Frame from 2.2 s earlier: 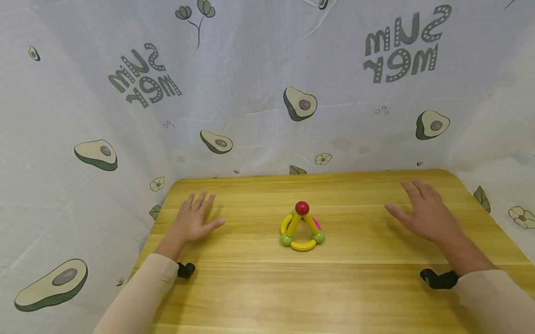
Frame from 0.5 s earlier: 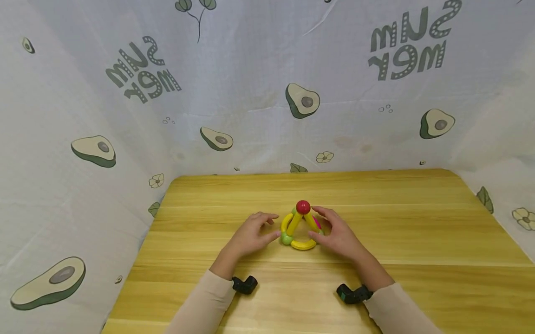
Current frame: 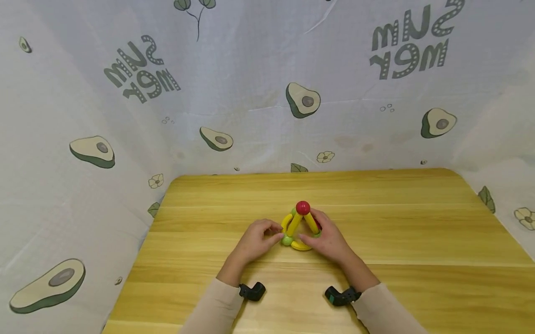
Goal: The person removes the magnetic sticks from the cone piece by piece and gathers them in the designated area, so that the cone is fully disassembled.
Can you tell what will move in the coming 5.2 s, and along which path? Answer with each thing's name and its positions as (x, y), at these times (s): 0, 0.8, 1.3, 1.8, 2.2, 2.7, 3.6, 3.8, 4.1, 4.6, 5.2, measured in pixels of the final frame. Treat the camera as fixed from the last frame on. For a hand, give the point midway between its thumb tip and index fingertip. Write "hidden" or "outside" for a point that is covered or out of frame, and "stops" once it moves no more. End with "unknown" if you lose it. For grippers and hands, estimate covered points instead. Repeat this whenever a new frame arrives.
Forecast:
red magnetic ball: (303, 208) (300, 216) (298, 216) (295, 215) (293, 214) (287, 210) (277, 206) (270, 204) (251, 206) (243, 207) (244, 209)
straight yellow magnetic stick: (312, 224) (310, 233) (308, 233) (304, 233) (303, 232) stops
green magnetic ball: (287, 240) (282, 246) stops
yellow, pink and green magnetic ring: (303, 233) (298, 241) (297, 241) (295, 241) stops
left hand: (293, 234) (313, 216) (311, 219) (307, 218) (305, 216) (299, 211) (286, 204) (280, 202) (264, 206) (254, 207) (254, 208)

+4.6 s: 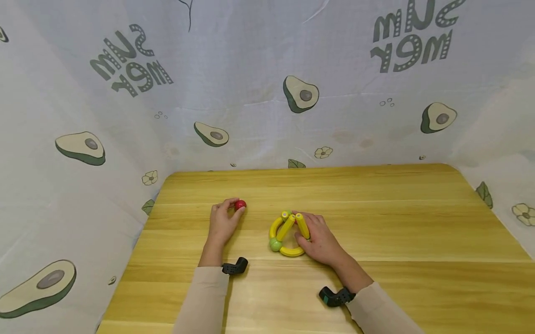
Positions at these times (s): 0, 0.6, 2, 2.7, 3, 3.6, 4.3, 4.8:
straight yellow magnetic stick: (284, 215) (284, 215) (289, 216) (290, 214) (290, 215) (290, 217) (279, 202) (274, 199)
straight yellow magnetic stick: (286, 227) (286, 228) (292, 227) (289, 247) (289, 254) (281, 273) (283, 280) (283, 278)
green magnetic ball: (275, 245) (275, 245) (284, 250) (283, 249) (282, 248) (287, 250) stops
left hand: (251, 204) (251, 205) (304, 240) (299, 251) (298, 255) (301, 240) (297, 224) (294, 222)

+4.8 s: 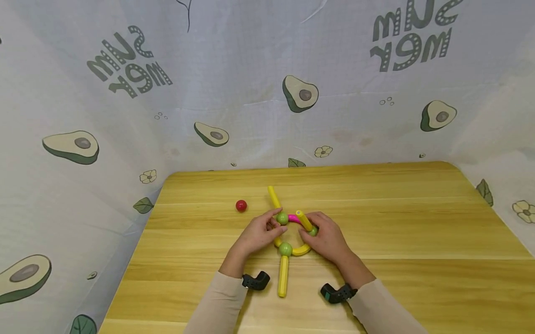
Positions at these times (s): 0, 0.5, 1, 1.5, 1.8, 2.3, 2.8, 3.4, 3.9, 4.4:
straight yellow magnetic stick: (304, 221) (302, 221) (290, 225) (289, 225) (290, 226) (283, 222) (257, 223) (247, 217) (248, 217) hidden
straight yellow magnetic stick: (274, 198) (273, 199) (272, 202) (273, 201) (272, 204) (276, 205) (280, 201) (279, 202) (277, 203) (277, 210)
straight yellow magnetic stick: (283, 276) (280, 275) (280, 275) (280, 274) (286, 276) (301, 274) (300, 270) (304, 270) (308, 270) (326, 273)
green magnetic ball: (286, 250) (283, 249) (283, 249) (283, 248) (287, 249) (297, 247) (298, 244) (300, 244) (302, 243) (315, 246)
yellow, pink and green magnetic ring: (295, 234) (292, 234) (292, 234) (292, 233) (294, 234) (301, 231) (303, 228) (303, 229) (304, 228) (311, 229)
left hand: (295, 220) (292, 219) (293, 224) (293, 225) (292, 226) (286, 223) (258, 224) (248, 220) (244, 216) (282, 217)
right hand: (310, 226) (313, 230) (311, 233) (312, 232) (314, 232) (322, 228) (324, 226) (324, 224) (325, 219) (330, 218)

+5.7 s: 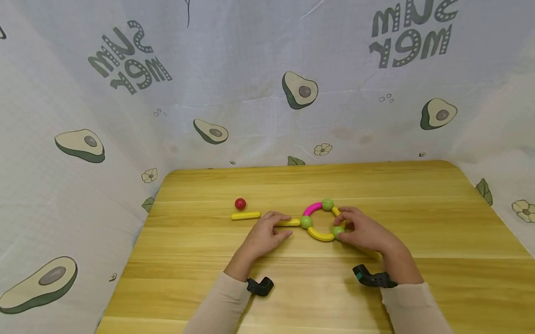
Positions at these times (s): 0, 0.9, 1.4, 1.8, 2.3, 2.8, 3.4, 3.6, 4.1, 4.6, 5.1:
straight yellow magnetic stick: (288, 223) (288, 229) (285, 232) (256, 227) (245, 218) stops
straight yellow magnetic stick: hidden (371, 238) (376, 240) (377, 237) (376, 234) (384, 240) (370, 246) (365, 247) (319, 248) (309, 245) (292, 237)
green magnetic ball: (339, 232) hidden hidden hidden hidden hidden (346, 228) (343, 228) (331, 228) (325, 229) (315, 234)
yellow, pink and green magnetic ring: (324, 222) (325, 218) (330, 217) (331, 217) (330, 215) (330, 216) (332, 216) (332, 215) (342, 218) (338, 220) (332, 237)
left hand: (302, 226) (294, 234) (289, 236) (261, 232) (248, 226) (246, 225) (246, 225) (246, 225) (245, 226) (251, 222) (296, 245)
right hand: (346, 235) (319, 228) (324, 224) (325, 224) (325, 223) (336, 214) (353, 230) (351, 230) (339, 231) (334, 234) (327, 237)

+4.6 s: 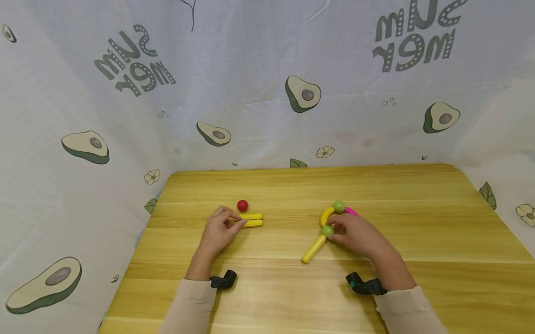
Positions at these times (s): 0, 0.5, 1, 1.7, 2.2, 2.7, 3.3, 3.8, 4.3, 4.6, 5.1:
straight yellow magnetic stick: (313, 249) (298, 241) (294, 241) (263, 232) (250, 231) stops
green magnetic ball: (328, 231) (318, 236) (315, 235) (318, 232) (318, 232) (318, 233) (311, 233) (304, 240) (297, 246) stops
yellow, pink and green magnetic ring: (340, 222) (335, 239) (334, 242) (336, 241) (336, 241) (336, 240) (329, 243) (322, 249) (316, 255) stops
left hand: (254, 224) (299, 247) (296, 247) (263, 235) (250, 236) (248, 236) (249, 234) (272, 236) (300, 248) (303, 249) (306, 248)
right hand: (337, 236) (329, 239) (321, 238) (324, 234) (323, 234) (338, 222) (338, 227) (330, 233) (322, 238) stops

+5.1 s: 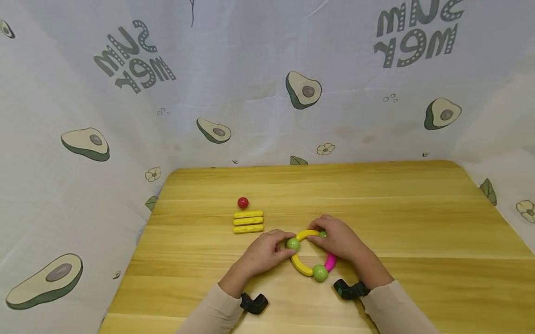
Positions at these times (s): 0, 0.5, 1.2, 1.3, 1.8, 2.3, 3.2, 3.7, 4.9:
green magnetic ball: (293, 244) (293, 244) (292, 244) (293, 245) (293, 247) (289, 240) (281, 230) (238, 204) (229, 205)
left hand: (306, 245) (306, 245) (306, 246) (306, 246) (306, 249) (303, 243) (294, 231) (250, 206) (240, 204)

